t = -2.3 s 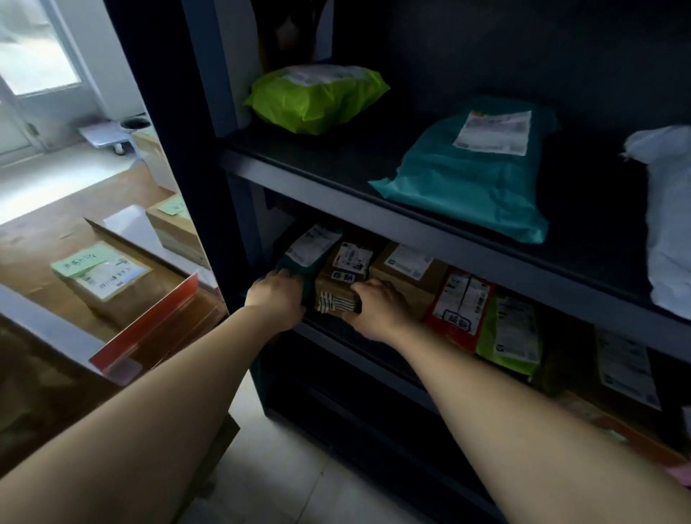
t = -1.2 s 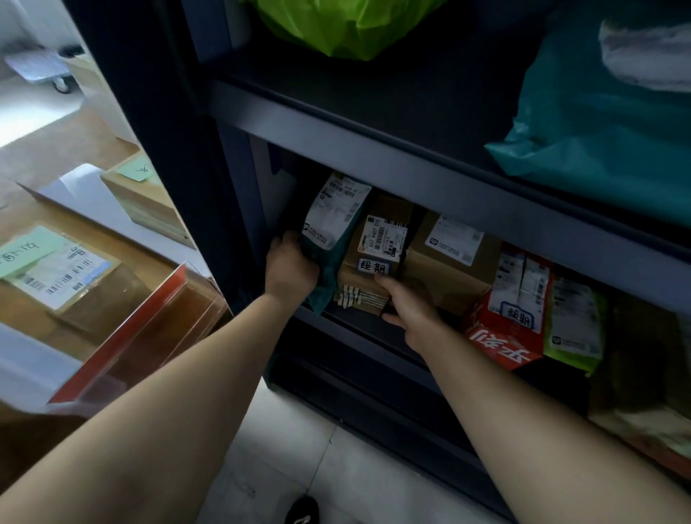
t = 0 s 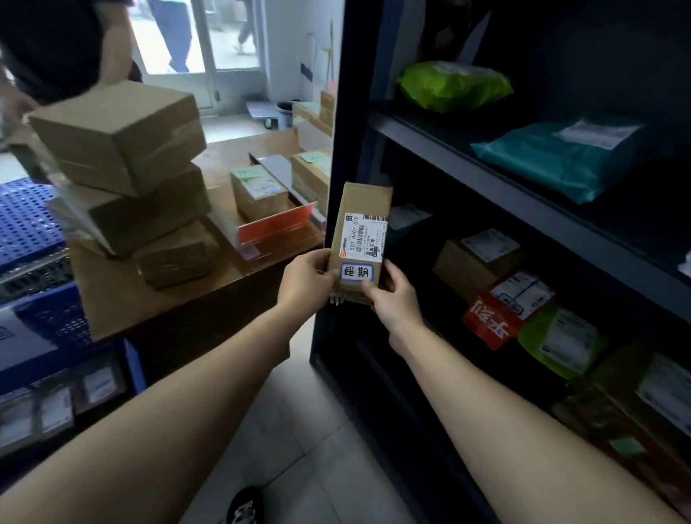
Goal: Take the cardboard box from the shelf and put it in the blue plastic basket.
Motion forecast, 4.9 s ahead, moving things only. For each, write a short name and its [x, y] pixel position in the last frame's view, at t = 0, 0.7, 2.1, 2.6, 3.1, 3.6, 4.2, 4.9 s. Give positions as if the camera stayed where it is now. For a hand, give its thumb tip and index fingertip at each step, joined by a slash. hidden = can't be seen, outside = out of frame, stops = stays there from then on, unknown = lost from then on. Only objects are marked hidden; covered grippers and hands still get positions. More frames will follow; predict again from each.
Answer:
narrow cardboard box: [360, 242] [26, 383] outside outside outside outside outside outside
left hand: [338, 267]/[345, 252] [12, 451]/[10, 419] outside outside outside outside outside outside
right hand: [361, 280]/[378, 256] [58, 443]/[87, 385] outside outside outside outside outside outside

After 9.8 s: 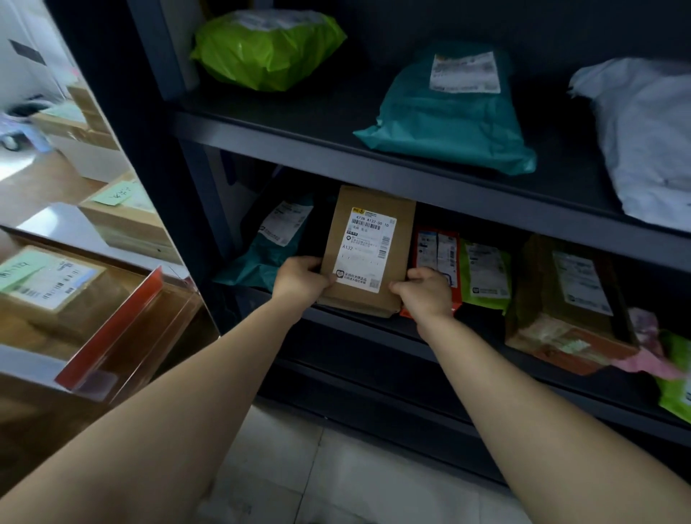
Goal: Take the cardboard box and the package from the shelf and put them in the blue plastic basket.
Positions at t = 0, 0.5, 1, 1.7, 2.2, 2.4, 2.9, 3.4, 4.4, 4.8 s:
plain brown cardboard box with white label: [367, 250] [354, 264] [352, 259] [352, 259] [352, 259] [352, 259] [352, 259] hidden hidden hidden
red-orange box with white label: [435, 266] [435, 266] [434, 270] [436, 266] [433, 305] [392, 349] outside hidden hidden hidden
left hand: [335, 275]/[328, 262] [320, 274]/[321, 246] [416, 284]/[429, 257] [418, 297]/[414, 286] [438, 391]/[420, 368] [413, 468]/[383, 439] outside unknown
right hand: [393, 284]/[401, 272] [376, 283]/[386, 267] [443, 283]/[458, 275] [453, 306]/[453, 296] [480, 382]/[479, 347] [458, 450]/[452, 407] outside unknown

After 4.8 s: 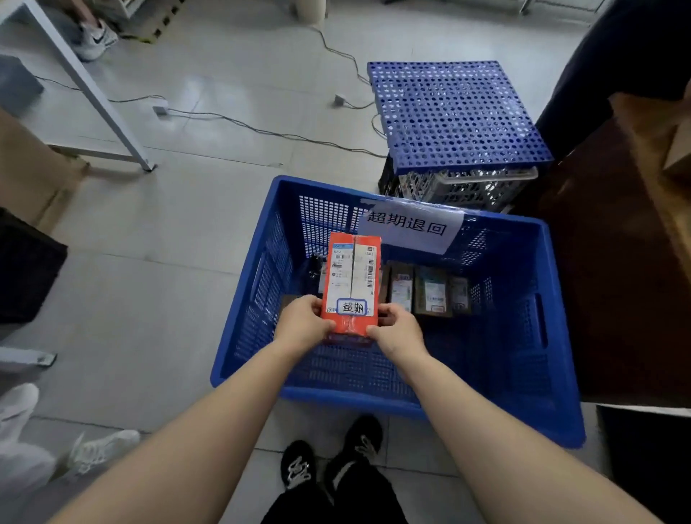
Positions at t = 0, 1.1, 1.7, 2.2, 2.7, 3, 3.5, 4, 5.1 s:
red-orange box with white label: [351, 285] [317, 323] [312, 333] [312, 332] [314, 334] [314, 334] [314, 334] [314, 334] hidden
left hand: [334, 321]/[328, 305] [307, 335]/[307, 337] [308, 351]/[309, 349] [306, 354]/[304, 350] [308, 333]/[308, 324] [324, 297]/[323, 291] [364, 255]/[372, 240] [487, 275]/[501, 265] unknown
right hand: [367, 326]/[371, 308] [323, 348]/[327, 338] [316, 358]/[316, 347] [314, 357]/[316, 342] [334, 335]/[339, 317] [355, 307]/[361, 290] [425, 278]/[435, 253] [574, 359]/[611, 321] unknown

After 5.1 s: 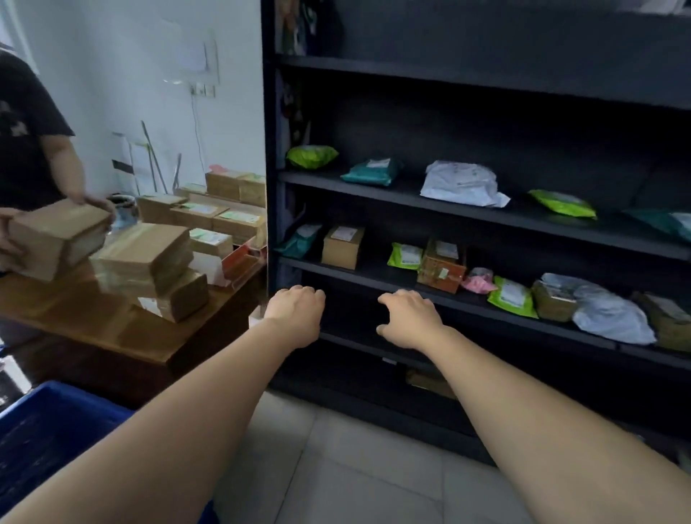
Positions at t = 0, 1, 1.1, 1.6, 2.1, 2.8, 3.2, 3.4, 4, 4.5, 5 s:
small lime green mailer bag: [406, 256] [406, 256] [406, 256] [406, 256] [407, 257] [396, 269] [395, 255] [395, 252] [399, 258] stops
brown and orange taped cardboard box: [443, 265] [443, 265] [443, 265] [443, 265] [443, 265] [443, 265] [443, 265] [443, 265] [442, 259] [448, 252] [437, 251]
left hand: [315, 319]/[318, 299] [390, 253]/[393, 245] [394, 253]/[394, 245] [400, 260]/[394, 255] [392, 264]/[387, 262] [380, 270]/[379, 271] [377, 262]/[377, 261] [377, 258]/[378, 259] [428, 245]/[420, 248] [432, 257]/[431, 254] [425, 266]/[420, 262]
right hand: [377, 326]/[381, 300] [419, 260]/[424, 251] [420, 258]/[424, 250] [418, 258]/[420, 253] [418, 264]/[421, 259] [401, 273]/[407, 264] [404, 263]/[413, 249] [399, 258]/[411, 246] [450, 257]/[468, 250] [454, 263]/[460, 261] [448, 258]/[452, 256]

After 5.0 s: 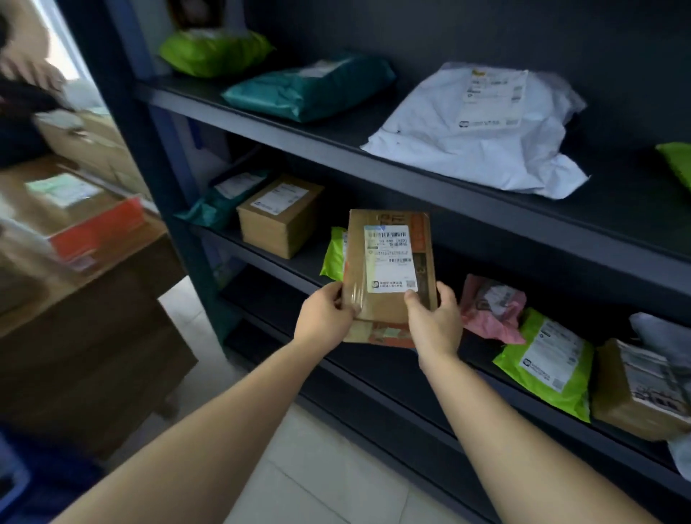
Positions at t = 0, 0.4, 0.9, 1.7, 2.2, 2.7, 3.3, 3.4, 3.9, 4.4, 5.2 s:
brown and orange taped cardboard box: [388, 276] [275, 316] [292, 330] [425, 265] [428, 266] [428, 272] [428, 272] [428, 272] [428, 272] [428, 272] hidden
small pink mailer bag: [492, 309] [492, 309] [492, 309] [492, 309] [492, 309] [496, 307] [495, 307] [501, 299] [466, 267] [308, 294] outside
left hand: [356, 302]/[355, 289] [250, 355]/[242, 329] [259, 359]/[260, 330] [384, 270]/[384, 254] [391, 266]/[392, 247] [476, 329]/[473, 304] [487, 330]/[471, 317] [492, 324]/[477, 310] [447, 289]/[435, 272] [293, 318]/[283, 309] outside
right hand: [412, 290]/[428, 280] [313, 323]/[336, 304] [338, 333]/[359, 308] [436, 291]/[444, 277] [447, 287]/[459, 280] [509, 314]/[504, 330] [523, 332]/[517, 321] [528, 326]/[525, 316] [498, 288]/[499, 276] [342, 298]/[350, 298] outside

